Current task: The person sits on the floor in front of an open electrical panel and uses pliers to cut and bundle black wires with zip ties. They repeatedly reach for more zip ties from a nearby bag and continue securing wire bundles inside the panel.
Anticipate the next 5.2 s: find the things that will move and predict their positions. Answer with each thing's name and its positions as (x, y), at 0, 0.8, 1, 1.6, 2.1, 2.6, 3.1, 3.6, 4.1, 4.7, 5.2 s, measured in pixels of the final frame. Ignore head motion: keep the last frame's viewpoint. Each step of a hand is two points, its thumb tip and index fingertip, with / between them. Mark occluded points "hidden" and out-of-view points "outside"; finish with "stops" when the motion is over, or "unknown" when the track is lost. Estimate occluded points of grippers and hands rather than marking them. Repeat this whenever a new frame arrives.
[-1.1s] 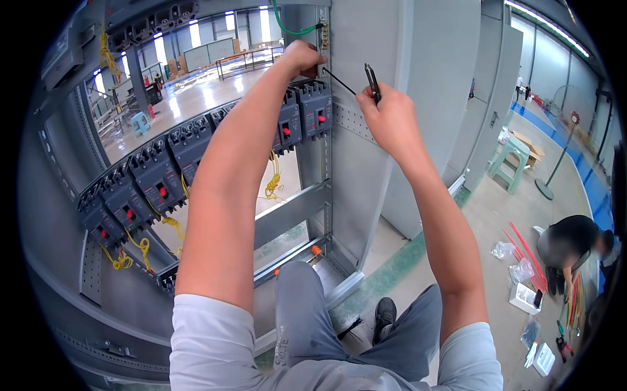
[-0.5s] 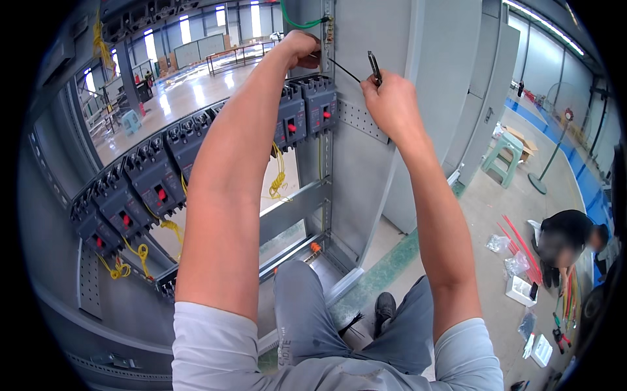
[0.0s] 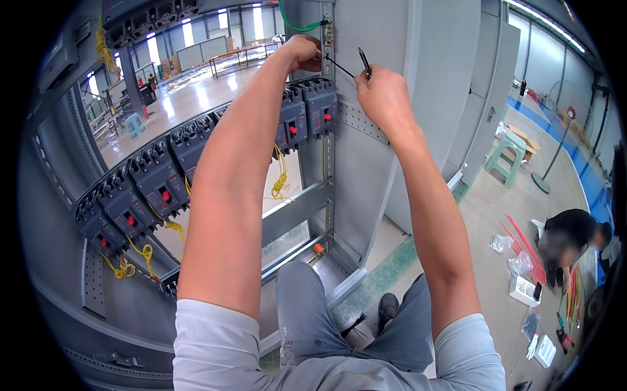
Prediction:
orange-handled cutting pliers: (369, 75) (350, 61) (345, 66) (344, 67) (346, 67) (344, 65) (346, 68) (345, 68) (347, 68) (347, 78) (346, 63)
black zip tie: (339, 66) (322, 55) (321, 59) (324, 57) (325, 59) (324, 57) (325, 60) (324, 59) (328, 62) (320, 61) (322, 59)
left hand: (320, 56)/(324, 48) (313, 56)/(316, 55) (304, 60)/(308, 62) (322, 57)/(321, 56) (325, 62)/(323, 65) (323, 61)/(323, 61) (322, 60)/(323, 60) (324, 60)/(324, 58) (328, 60)/(328, 59) (313, 59)/(312, 59) (317, 60)/(317, 61)
right hand: (360, 78)/(367, 80) (335, 58)/(341, 61) (330, 60)/(336, 62) (328, 55)/(331, 63) (327, 55)/(331, 61) (326, 58)/(332, 65) (327, 56)/(330, 63) (325, 58)/(329, 62) (332, 59)/(334, 64) (331, 70)/(334, 82) (333, 52)/(329, 59)

